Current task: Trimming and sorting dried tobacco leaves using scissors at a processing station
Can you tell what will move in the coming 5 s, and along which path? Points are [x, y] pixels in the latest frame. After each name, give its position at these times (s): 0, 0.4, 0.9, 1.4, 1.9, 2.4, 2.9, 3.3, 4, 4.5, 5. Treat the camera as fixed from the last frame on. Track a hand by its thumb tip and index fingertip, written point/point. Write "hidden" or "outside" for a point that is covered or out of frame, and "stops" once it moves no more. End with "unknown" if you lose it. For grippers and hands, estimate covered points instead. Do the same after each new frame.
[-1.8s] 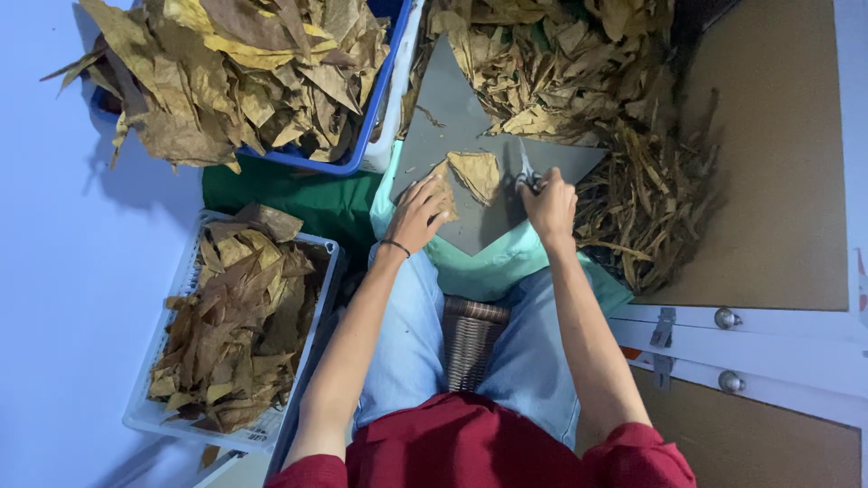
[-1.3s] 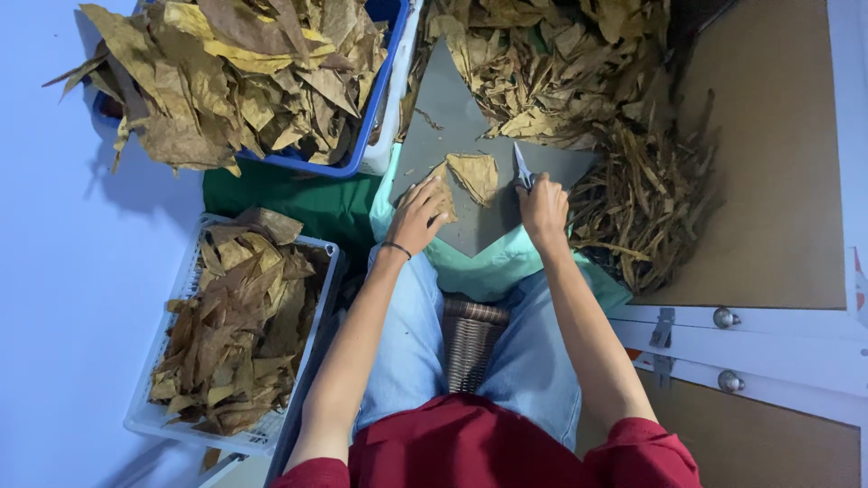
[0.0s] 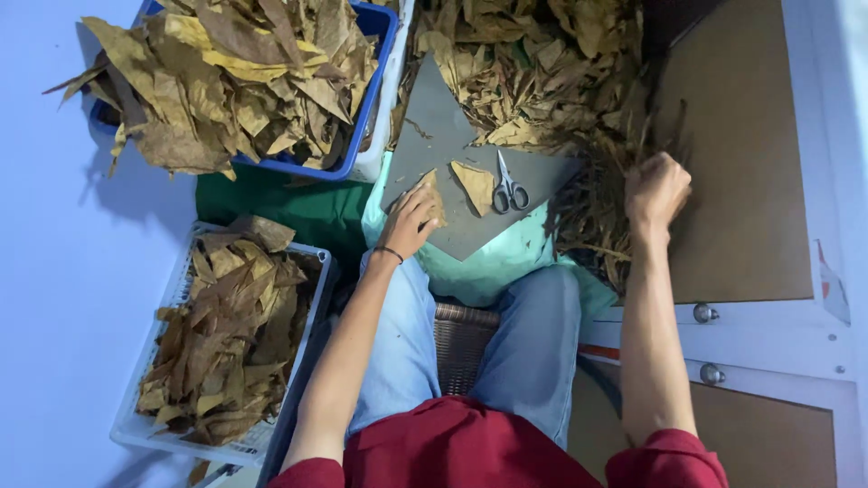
triangular tan tobacco leaf piece: [475, 186] [475, 186] [467, 183] [440, 192] [430, 208] [425, 210] [434, 173] outside hidden hidden hidden
small tan tobacco leaf piece: [430, 198] [429, 199] [425, 199] [421, 202] [420, 193] [419, 198] [429, 166] outside hidden hidden hidden
left hand: [437, 220]/[434, 204] [437, 218]/[434, 203] [426, 204]/[411, 179] [411, 196]/[402, 174] [413, 200]/[404, 176] [421, 203]/[405, 185] [422, 165]/[428, 169] outside outside/[195, 9] [470, 138]/[474, 127] [467, 216]/[466, 189]
right hand: [640, 174]/[644, 171] [629, 169]/[634, 168] [473, 193]/[484, 167] [445, 178]/[445, 182] [431, 203]/[441, 190] [429, 201]/[430, 203] [452, 158]/[443, 173] outside outside [523, 97]/[522, 96] [579, 115]/[579, 107]

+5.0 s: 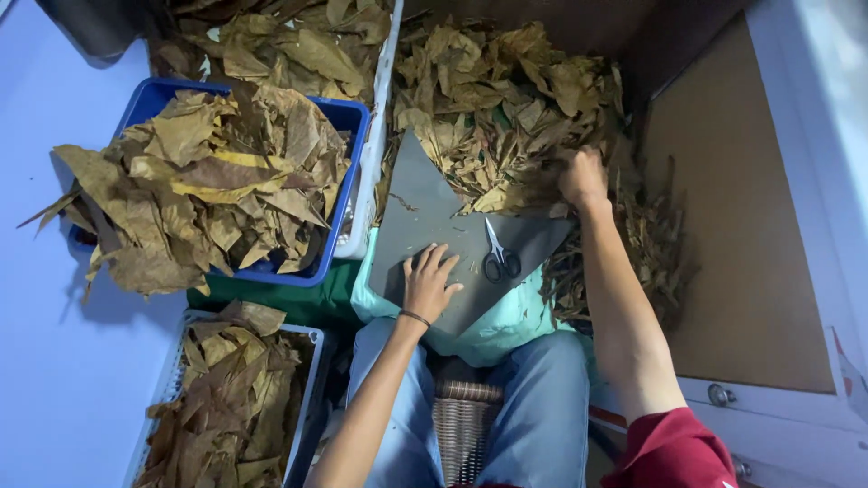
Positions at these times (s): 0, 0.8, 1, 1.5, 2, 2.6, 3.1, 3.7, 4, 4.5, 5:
crumpled brown tobacco leaf: [553, 176] [557, 115] [585, 80] [591, 107] [585, 123] [564, 101] [435, 232] [430, 257] stops
left hand: [459, 287]/[456, 260] [460, 285]/[456, 258] [460, 285]/[457, 258] [460, 284]/[457, 258] [461, 286]/[457, 259] [462, 285]/[458, 256] [434, 228]/[430, 239] [435, 271]/[432, 251] [438, 275]/[433, 264] [412, 267]/[413, 258] [417, 256]/[416, 235]
right hand: [565, 175]/[565, 166] [580, 120]/[588, 119] [619, 84]/[620, 87] [624, 93]/[625, 103] [602, 111]/[618, 105] [602, 94]/[604, 79] [456, 230]/[455, 218] [454, 267]/[462, 264] [458, 278]/[459, 267] [458, 277]/[450, 264] [456, 277]/[451, 261]

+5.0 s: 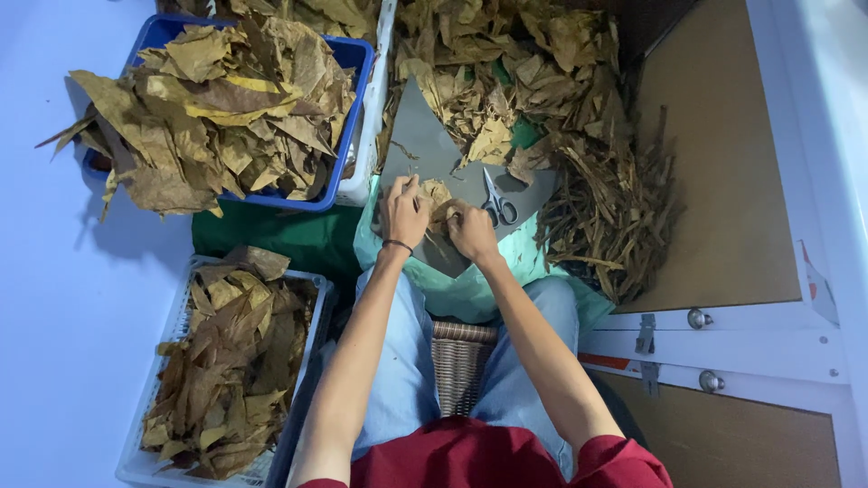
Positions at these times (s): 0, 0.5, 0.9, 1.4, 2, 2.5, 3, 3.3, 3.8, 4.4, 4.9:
black-handled scissors: [495, 199] [495, 199] [495, 199] [495, 199] [495, 199] [494, 203] [494, 212] [489, 241] stops
left hand: [416, 197]/[416, 177] [418, 202]/[427, 189] [449, 191]/[453, 183] [448, 209]/[436, 194] [449, 227]/[442, 198] [453, 243]/[442, 201] [457, 225]/[442, 197] [462, 225]/[452, 203] stops
right hand: [453, 220]/[449, 206] [434, 216]/[437, 209] [448, 211]/[448, 208] [633, 149]/[647, 151] [542, 203]/[538, 199] [501, 211]/[515, 206] [492, 228]/[498, 227] [492, 246]/[489, 253] [478, 233]/[479, 260] [481, 224]/[479, 251] [476, 235]/[478, 258]

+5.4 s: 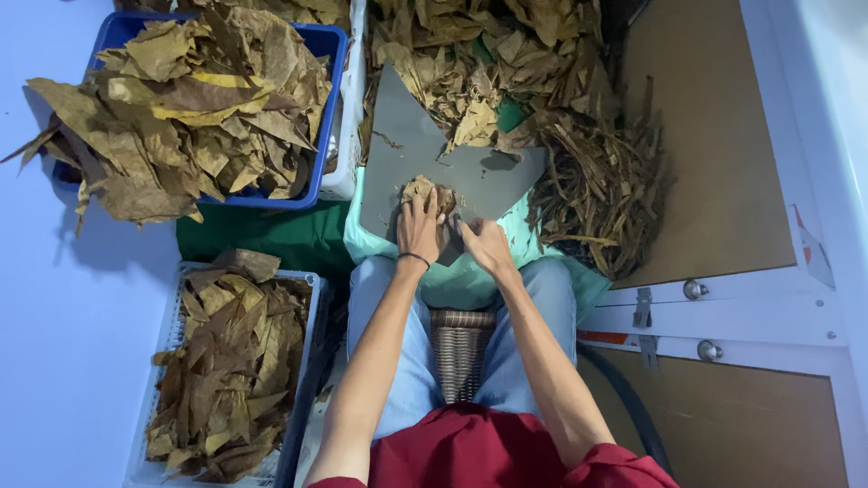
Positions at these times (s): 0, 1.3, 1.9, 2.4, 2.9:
black-handled scissors: [458, 226] [474, 204] [485, 191] stops
left hand: [446, 213]/[433, 189] [441, 216]/[434, 187] [435, 218]/[426, 196] [430, 212]/[425, 198] [428, 196]/[414, 213]
right hand: [459, 225]/[464, 240] [472, 216]/[485, 218] [459, 203]/[455, 191] [460, 209]/[461, 215] [493, 183]/[491, 182]

